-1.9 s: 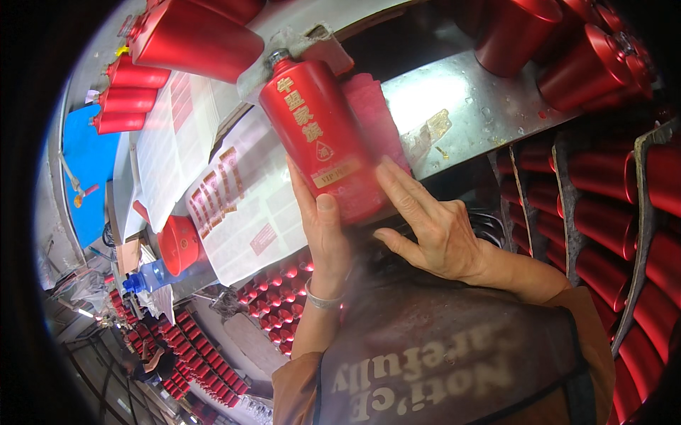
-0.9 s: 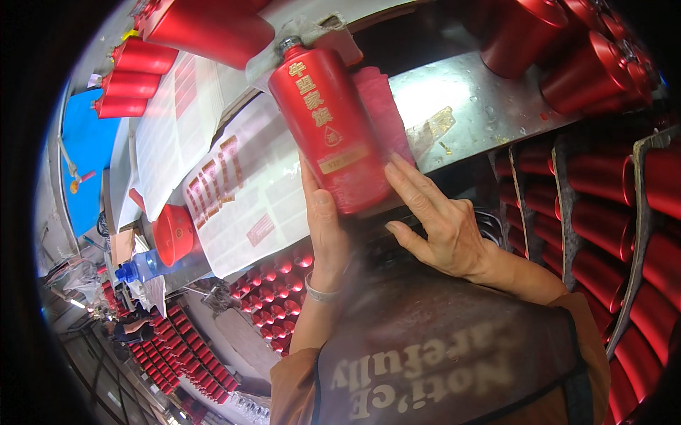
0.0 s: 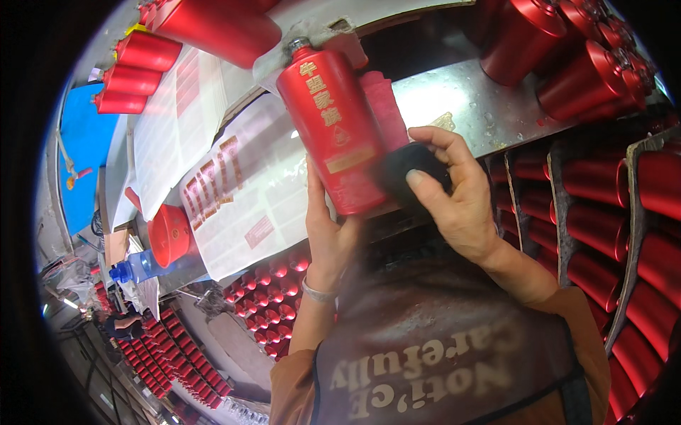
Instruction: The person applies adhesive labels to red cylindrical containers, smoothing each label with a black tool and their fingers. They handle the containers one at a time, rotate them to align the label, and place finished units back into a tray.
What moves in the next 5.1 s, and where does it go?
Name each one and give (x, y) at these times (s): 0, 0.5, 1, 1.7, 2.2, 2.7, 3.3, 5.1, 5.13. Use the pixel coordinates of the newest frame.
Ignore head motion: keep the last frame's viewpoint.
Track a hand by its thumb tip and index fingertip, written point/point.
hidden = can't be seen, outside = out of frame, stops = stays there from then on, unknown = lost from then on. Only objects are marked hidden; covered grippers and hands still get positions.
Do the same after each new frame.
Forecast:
red bottle with gold lettering: (335, 130) (343, 128) (345, 129) (343, 126) (349, 117) (349, 119) (345, 123) (333, 129) (333, 130)
black scraper card: (410, 175) hidden hidden (454, 201) hidden hidden hidden (421, 219) (421, 220)
left hand: (368, 201)/(310, 157) (369, 199)/(314, 158) (371, 199)/(316, 155) (392, 198)/(301, 136) (388, 186)/(336, 142) (387, 195)/(341, 148) (375, 196)/(339, 157) (344, 197)/(300, 151) (344, 191)/(300, 147)
right hand: (416, 176)/(414, 135) (398, 240)/(381, 223) (377, 258)/(349, 246) (447, 168)/(443, 132) (397, 217)/(422, 122) (366, 279)/(350, 233) (390, 201)/(396, 117) (376, 171)/(382, 130) (375, 170)/(382, 130)

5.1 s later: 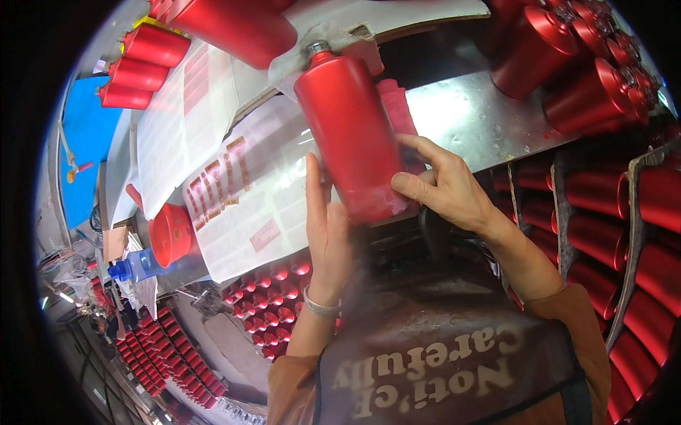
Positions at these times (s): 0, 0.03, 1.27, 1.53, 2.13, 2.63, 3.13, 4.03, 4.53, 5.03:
red bottle with gold lettering: (349, 136) (349, 137) (350, 134) (347, 132) (351, 136) (351, 134) (351, 134) (353, 135) (350, 133) (345, 116)
black scraper card: (432, 228) (432, 229) (434, 228) (433, 229) (441, 230) (436, 231) (435, 230) (467, 163) (422, 174) (413, 182)
left hand: (360, 205)/(314, 156) (360, 199)/(314, 152) (408, 226)/(331, 178) (395, 217)/(377, 170) (359, 200)/(315, 158) (367, 185)/(319, 143) (374, 185)/(322, 139) (373, 196)/(311, 155) (393, 210)/(318, 154) (400, 211)/(312, 154)
right hand: (391, 180)/(396, 139) (390, 179)/(395, 138) (394, 178)/(397, 143) (395, 170)/(393, 140) (401, 175)/(397, 134) (400, 178)/(398, 132) (399, 177)/(398, 133) (458, 122)/(432, 126) (429, 165)/(412, 132) (386, 199)/(350, 177)

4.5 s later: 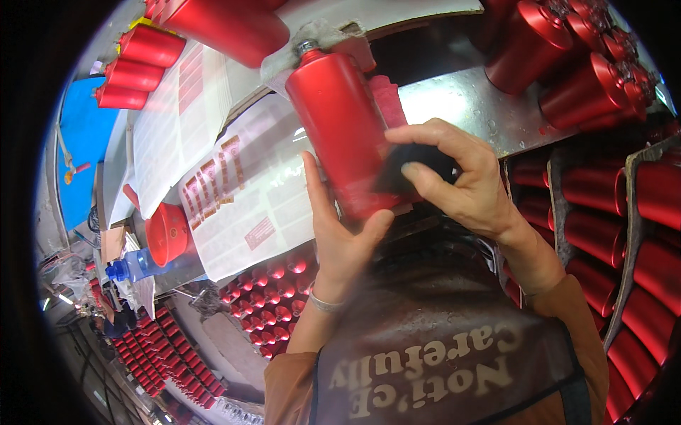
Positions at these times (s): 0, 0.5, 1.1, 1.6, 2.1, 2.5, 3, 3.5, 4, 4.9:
red bottle with gold lettering: (342, 130) (336, 113) (346, 131) (344, 131) (342, 134) (342, 133) (345, 134) (344, 131) (339, 130) (338, 129)
black scraper card: (413, 170) (403, 177) (390, 188) (413, 188) (414, 194) (437, 167) (436, 175) (450, 154) (425, 218) (427, 218)
left hand: (385, 207)/(310, 151) (392, 208)/(304, 151) (376, 206)/(301, 159) (378, 200)/(335, 136) (370, 205)/(304, 151) (376, 203)/(307, 149) (375, 205)/(321, 143) (382, 181)/(296, 131) (361, 158)/(293, 127) (363, 181)/(298, 135)
right hand: (420, 161)/(402, 128) (376, 195)/(339, 173) (402, 225)/(378, 217) (424, 186)/(425, 145) (419, 186)/(418, 153) (442, 159)/(444, 139) (439, 166)/(437, 139) (454, 119)/(430, 121) (375, 179)/(382, 128) (370, 175)/(378, 123)

